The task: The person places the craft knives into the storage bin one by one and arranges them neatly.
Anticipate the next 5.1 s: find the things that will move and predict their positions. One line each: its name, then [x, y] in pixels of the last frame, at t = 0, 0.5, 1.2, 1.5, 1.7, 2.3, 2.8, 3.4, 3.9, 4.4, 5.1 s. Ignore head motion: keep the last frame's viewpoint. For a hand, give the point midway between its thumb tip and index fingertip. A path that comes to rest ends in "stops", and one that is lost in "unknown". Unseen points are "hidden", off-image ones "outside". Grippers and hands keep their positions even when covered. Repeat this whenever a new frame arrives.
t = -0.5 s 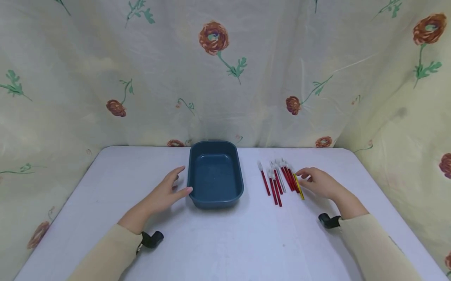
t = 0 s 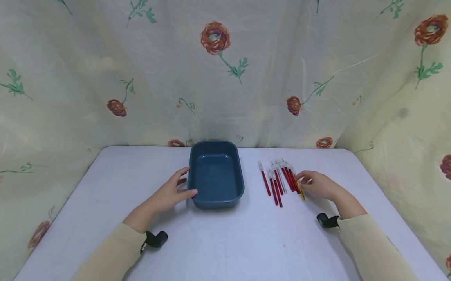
yellow craft knife: [300, 184] [301, 183] [301, 181] [297, 177] [291, 173] [261, 165] [239, 165] [219, 170] [207, 174] [203, 173] [198, 177]
right hand: [297, 181] [299, 184] [298, 179] [294, 173] [289, 169] [261, 163] [242, 163] [223, 166] [211, 169] stops

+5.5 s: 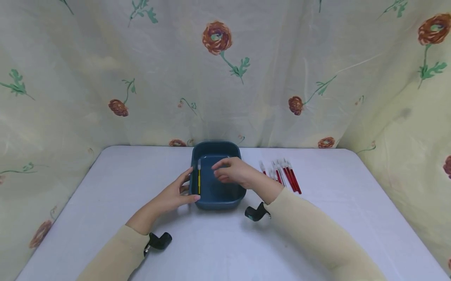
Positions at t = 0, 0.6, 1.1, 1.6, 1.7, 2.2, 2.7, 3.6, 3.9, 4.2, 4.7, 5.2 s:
red craft knife: [295, 178] [295, 178] [295, 178] [295, 178] [295, 178] [295, 178] [298, 178] [302, 175] [297, 172] [288, 167] [270, 164] [248, 162]
right hand: [220, 169] [240, 164] [271, 164] [292, 170] [294, 171] [296, 176] [297, 179] [298, 176] [295, 172] [287, 168] [272, 164] [252, 162]

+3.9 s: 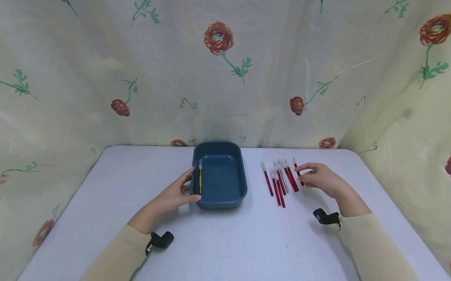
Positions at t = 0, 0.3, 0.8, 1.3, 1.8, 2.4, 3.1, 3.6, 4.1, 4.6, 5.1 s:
red craft knife: [298, 172] [289, 167] [271, 164] [249, 162] [229, 164] [214, 169] [208, 171] [203, 176] stops
right hand: [296, 172] [288, 168] [273, 164] [253, 162] [234, 164] [220, 167] [212, 169] [213, 171] [220, 166] [234, 164] [252, 165]

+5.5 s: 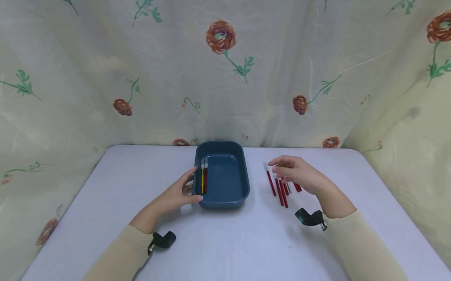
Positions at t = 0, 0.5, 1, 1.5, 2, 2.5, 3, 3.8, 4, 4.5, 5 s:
red craft knife: [294, 175] [294, 175] [295, 176] [296, 176] [298, 175] [299, 175] [299, 173] [276, 167] [268, 165] [249, 164] [232, 164]
right hand: [273, 165] [289, 169] [295, 174] [296, 177] [297, 179] [298, 178] [298, 175] [278, 169] [271, 167] [253, 165] [238, 165]

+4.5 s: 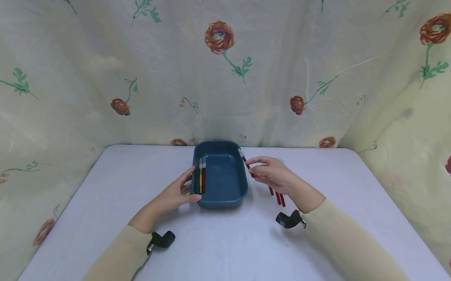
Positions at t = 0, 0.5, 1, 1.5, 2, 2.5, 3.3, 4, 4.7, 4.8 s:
red craft knife: [247, 163] [231, 164] [219, 167] [214, 169] [211, 169] [208, 175] stops
right hand: [251, 165] [236, 164] [225, 166] [219, 168] [215, 170] [215, 175] [224, 168] [245, 163] [277, 162] [281, 163]

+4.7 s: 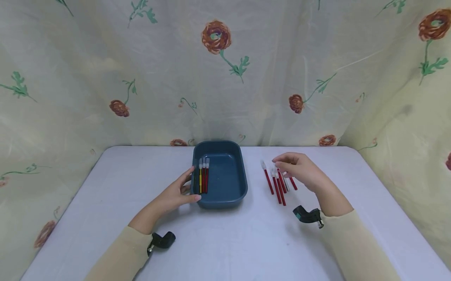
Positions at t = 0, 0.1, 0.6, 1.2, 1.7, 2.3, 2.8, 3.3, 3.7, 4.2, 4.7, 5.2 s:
red craft knife: [289, 174] [289, 174] [289, 174] [289, 174] [290, 175] [292, 173] [294, 173] [294, 170] [291, 166] [279, 160] [262, 161] [245, 163]
right hand: [276, 161] [280, 162] [292, 168] [292, 174] [291, 177] [293, 179] [294, 178] [294, 174] [291, 168] [281, 165] [267, 165] [251, 164]

